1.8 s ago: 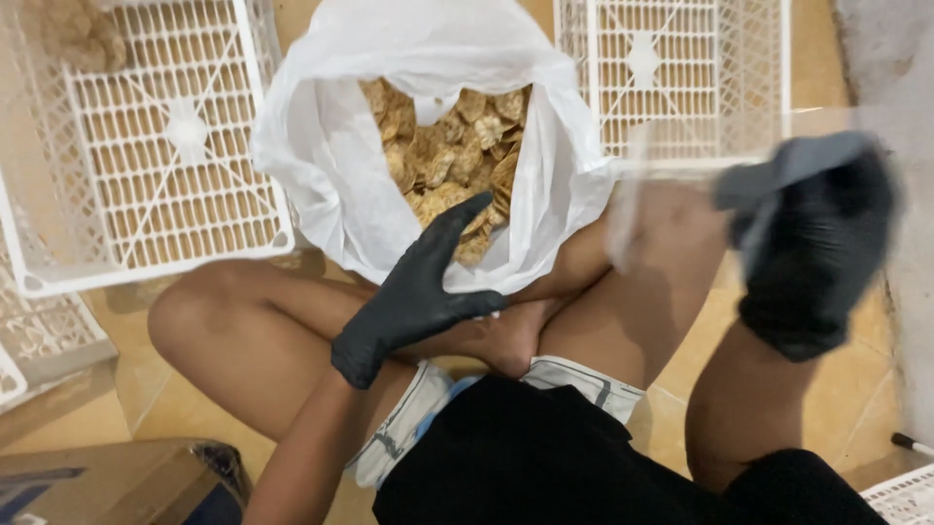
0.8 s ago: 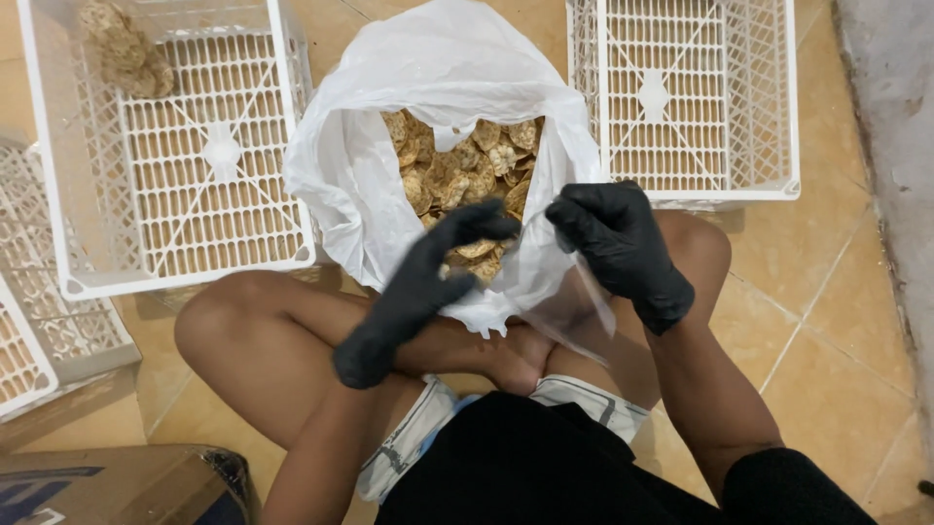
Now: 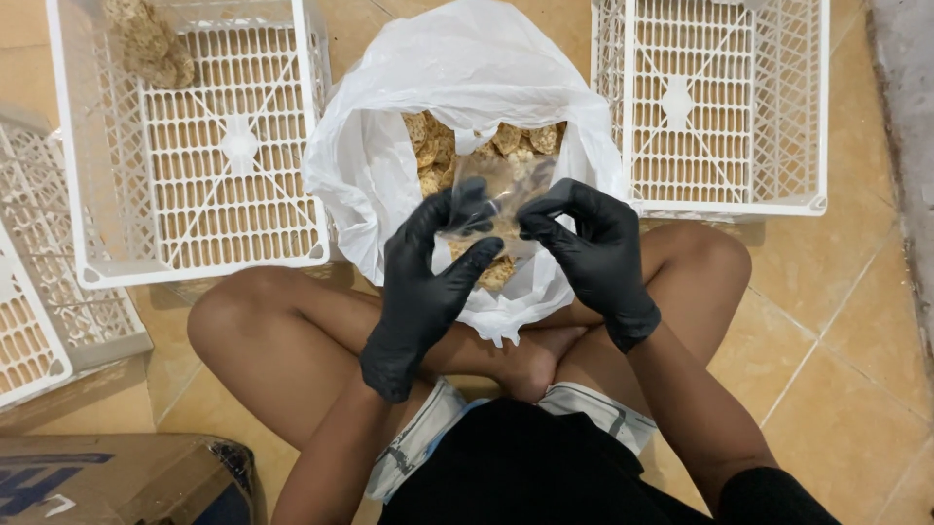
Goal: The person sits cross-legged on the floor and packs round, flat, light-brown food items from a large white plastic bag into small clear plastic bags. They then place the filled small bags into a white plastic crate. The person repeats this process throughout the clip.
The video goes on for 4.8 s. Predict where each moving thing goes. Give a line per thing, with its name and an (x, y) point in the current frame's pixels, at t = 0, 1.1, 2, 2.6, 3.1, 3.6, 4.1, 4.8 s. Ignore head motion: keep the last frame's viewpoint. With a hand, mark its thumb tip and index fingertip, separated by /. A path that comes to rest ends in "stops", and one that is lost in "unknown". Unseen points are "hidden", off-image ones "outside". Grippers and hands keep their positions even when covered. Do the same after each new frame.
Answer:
small clear plastic bag: (501, 197) (499, 204) (504, 220) (510, 202) (505, 213) (492, 260) (487, 220) (437, 242)
left hand: (504, 237)/(486, 202) (488, 206)/(469, 214) (493, 196)/(484, 199) (512, 225)/(498, 235) (484, 225)/(473, 246) (476, 248)/(476, 268) (407, 200)/(442, 206) (444, 240)/(420, 226)
right hand: (514, 221)/(525, 208) (506, 211)/(524, 202) (521, 202)/(515, 198) (495, 230)/(523, 221) (484, 264)/(525, 193) (535, 225)/(551, 164) (527, 232)/(520, 242) (504, 191)/(504, 170)

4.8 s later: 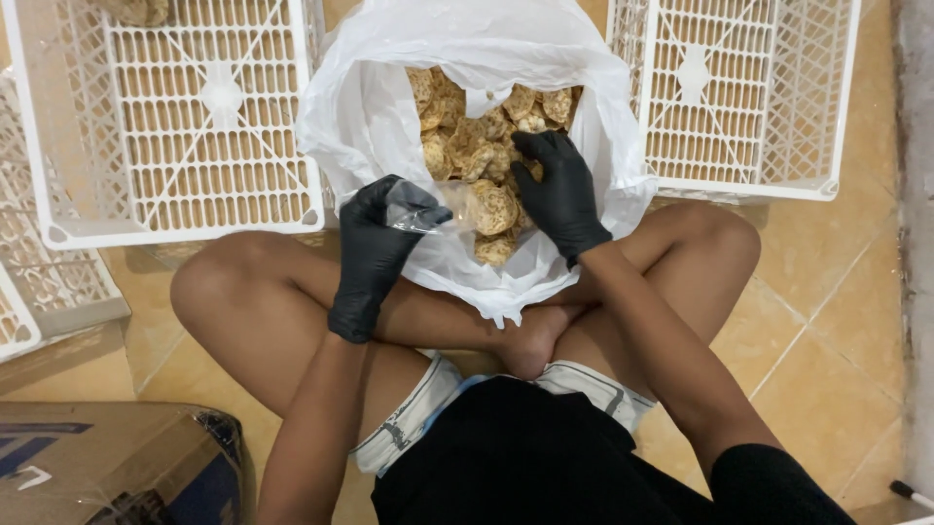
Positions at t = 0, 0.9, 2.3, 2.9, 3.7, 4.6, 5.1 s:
small clear plastic bag: (445, 214) (479, 206) (496, 215) (472, 209) (476, 216) (480, 212) (479, 205)
round light-brown chip: hidden (535, 113) (557, 150) hidden hidden hidden hidden
round light-brown chip: hidden hidden hidden hidden (519, 174) (480, 196) (487, 211)
left hand: (452, 213)/(427, 197) (485, 199)/(472, 189) (492, 204)/(483, 181) (471, 204)/(450, 188) (480, 207)/(461, 188) (491, 203)/(477, 173) (492, 220)/(479, 185)
right hand: (515, 162)/(516, 139) (517, 94)/(525, 88) (580, 137)/(583, 129) (463, 106)/(466, 103) (546, 168)/(559, 162) (506, 189)/(520, 139) (507, 159)/(509, 163)

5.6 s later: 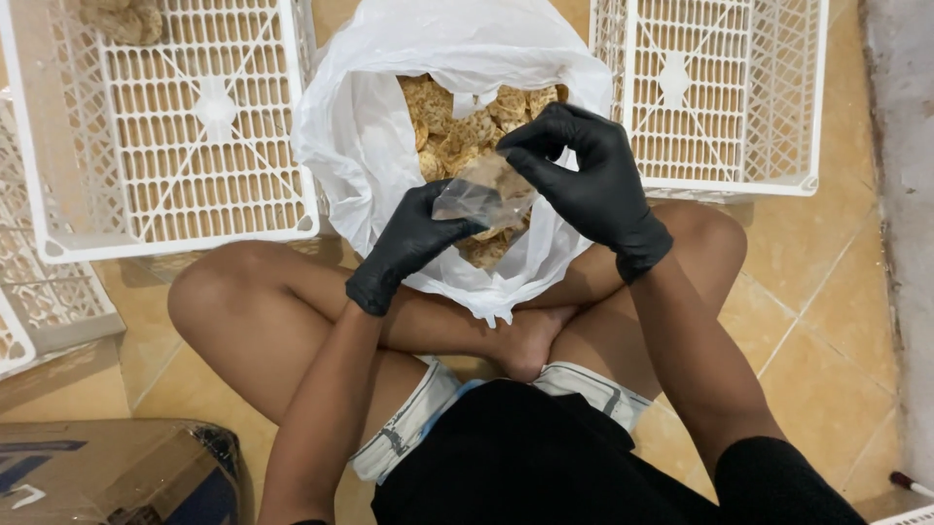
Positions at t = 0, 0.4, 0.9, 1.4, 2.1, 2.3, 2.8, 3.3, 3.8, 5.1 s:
small clear plastic bag: (485, 197) (490, 188) (482, 197) (470, 208) (468, 202) (465, 207) (480, 219) (487, 213) (493, 218) (484, 230)
round light-brown chip: hidden hidden hidden hidden hidden hidden hidden (512, 115) (514, 178) hidden
left hand: (493, 228)/(485, 200) (487, 211)/(493, 219) (486, 219)/(493, 207) (462, 193)/(454, 185) (480, 202)/(445, 178) (436, 183)/(425, 182) (451, 189)/(449, 196) (462, 171)/(462, 185) (471, 178)/(453, 202) (489, 190)/(483, 194)
right hand: (501, 152)/(503, 143) (526, 141)/(534, 116) (490, 169)/(495, 173) (465, 211)/(466, 213) (458, 208)/(453, 213) (459, 216)/(454, 219) (434, 121)/(417, 79) (537, 109)/(543, 97) (538, 171)/(541, 163) (503, 218)/(501, 216)

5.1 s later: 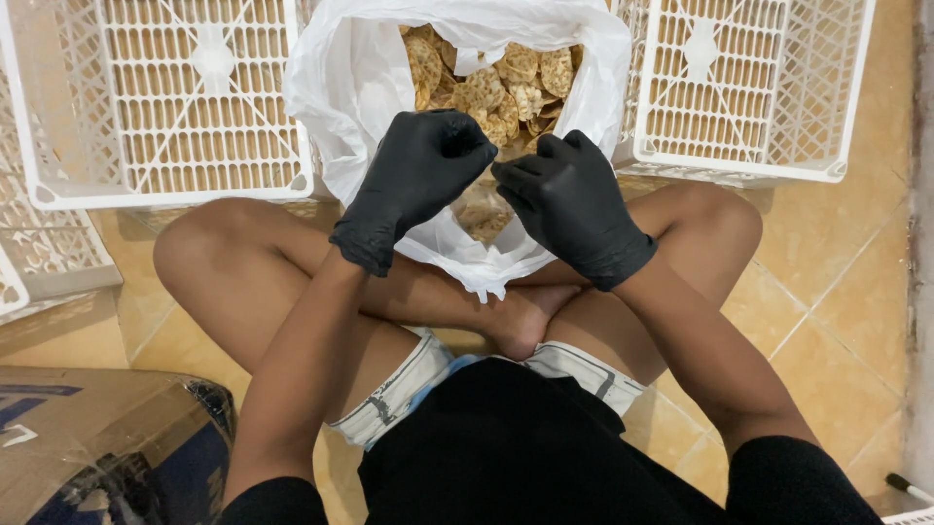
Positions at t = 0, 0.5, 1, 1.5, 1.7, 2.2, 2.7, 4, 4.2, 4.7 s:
left hand: (489, 153)/(482, 158) (486, 156)/(480, 157) (486, 147)/(477, 144) (472, 138)/(464, 139) (474, 128)/(446, 153) (464, 152)/(454, 166) (458, 150)/(450, 162) (477, 150)/(474, 156) (480, 159)/(472, 163) (483, 160)/(477, 162)
right hand: (503, 186)/(501, 183) (506, 184)/(502, 149) (510, 180)/(515, 185) (520, 188)/(521, 193) (509, 175)/(493, 167) (493, 100)/(478, 77) (420, 65)/(437, 62) (518, 185)/(521, 183) (516, 174)/(524, 177) (504, 167)/(521, 155)

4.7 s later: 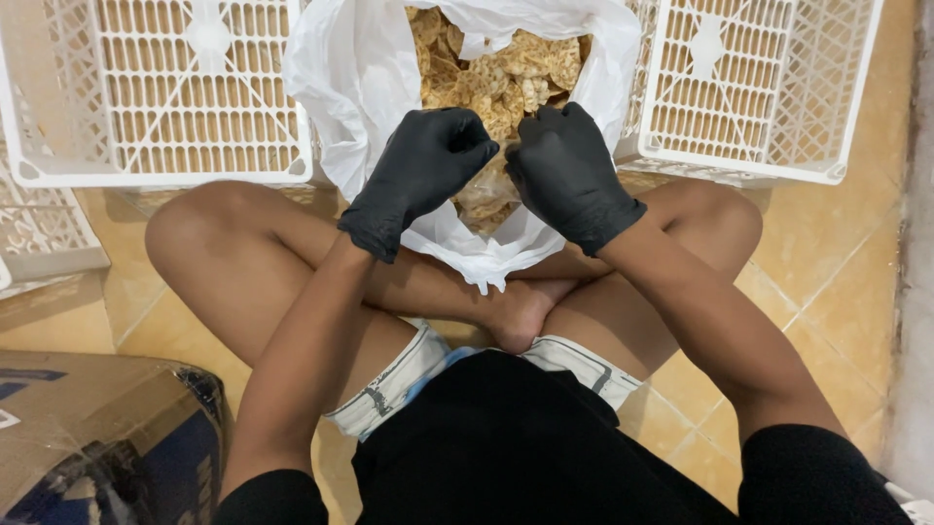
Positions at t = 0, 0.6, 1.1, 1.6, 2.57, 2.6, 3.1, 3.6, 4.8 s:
small clear plastic bag: (489, 187) (490, 177) (487, 174) (484, 168) (492, 175) (495, 175) (496, 185) (489, 189) (488, 179)
round light-brown chip: hidden hidden hidden hidden (521, 78) (528, 83) (510, 161) (499, 167) hidden
left hand: (489, 151)/(483, 152) (476, 127)/(452, 149) (477, 141)/(461, 159) (477, 142)/(457, 160) (490, 142)/(479, 160) (491, 140)/(483, 160) (497, 140)/(485, 156) (489, 150)/(486, 158) (474, 140)/(459, 159)
right hand: (509, 159)/(526, 147) (527, 172)/(537, 178) (562, 105)/(553, 82) (454, 38)/outside (552, 69)/(559, 78) (559, 74)/(566, 81) (527, 163)/(544, 175) (514, 188)/(525, 190) (482, 75)/(457, 36)

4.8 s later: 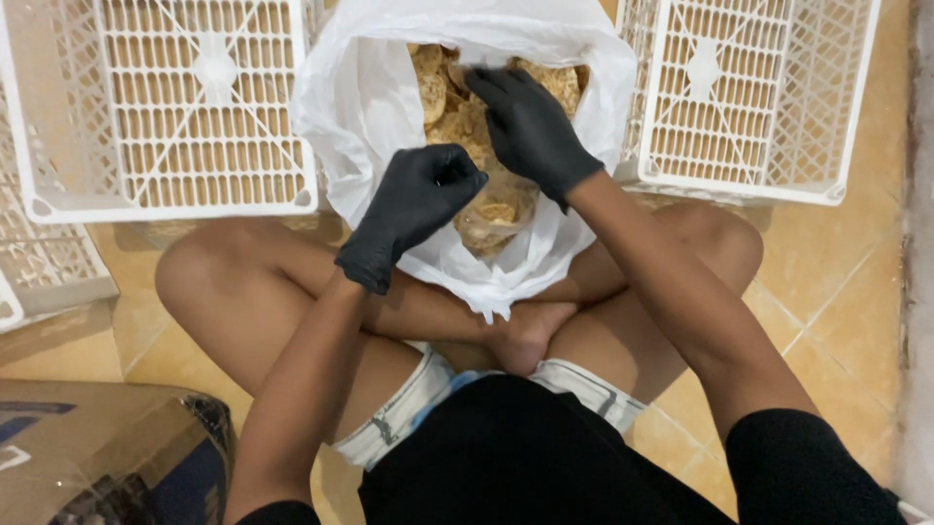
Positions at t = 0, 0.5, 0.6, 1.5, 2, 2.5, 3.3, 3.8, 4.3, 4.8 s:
small clear plastic bag: (495, 213) (484, 200) (485, 199) (495, 213) (497, 232) (497, 223) (495, 209) (483, 210) (487, 208) (492, 215)
round light-brown chip: hidden hidden hidden (529, 165) (502, 197) (503, 206) hidden hidden hidden hidden
round light-brown chip: hidden hidden hidden hidden hidden hidden hidden hidden (452, 83) (498, 185)
left hand: (481, 175)/(466, 194) (467, 173)/(462, 175) (468, 174)/(463, 179) (477, 181)/(460, 200) (493, 204)/(483, 211) (485, 196)/(477, 201) (482, 191)/(475, 191) (471, 180)/(455, 196) (474, 174)/(457, 193) (475, 175)/(468, 191)
right hand: (488, 109)/(464, 74) (425, 30)/(422, 9) (435, 32)/(439, 17) (556, 163)/(547, 151) (513, 211)/(522, 217) (525, 222)/(530, 212) (519, 148)/(519, 146) (436, 49)/(452, 63) (462, 81)/(458, 69) (516, 179)/(514, 168)

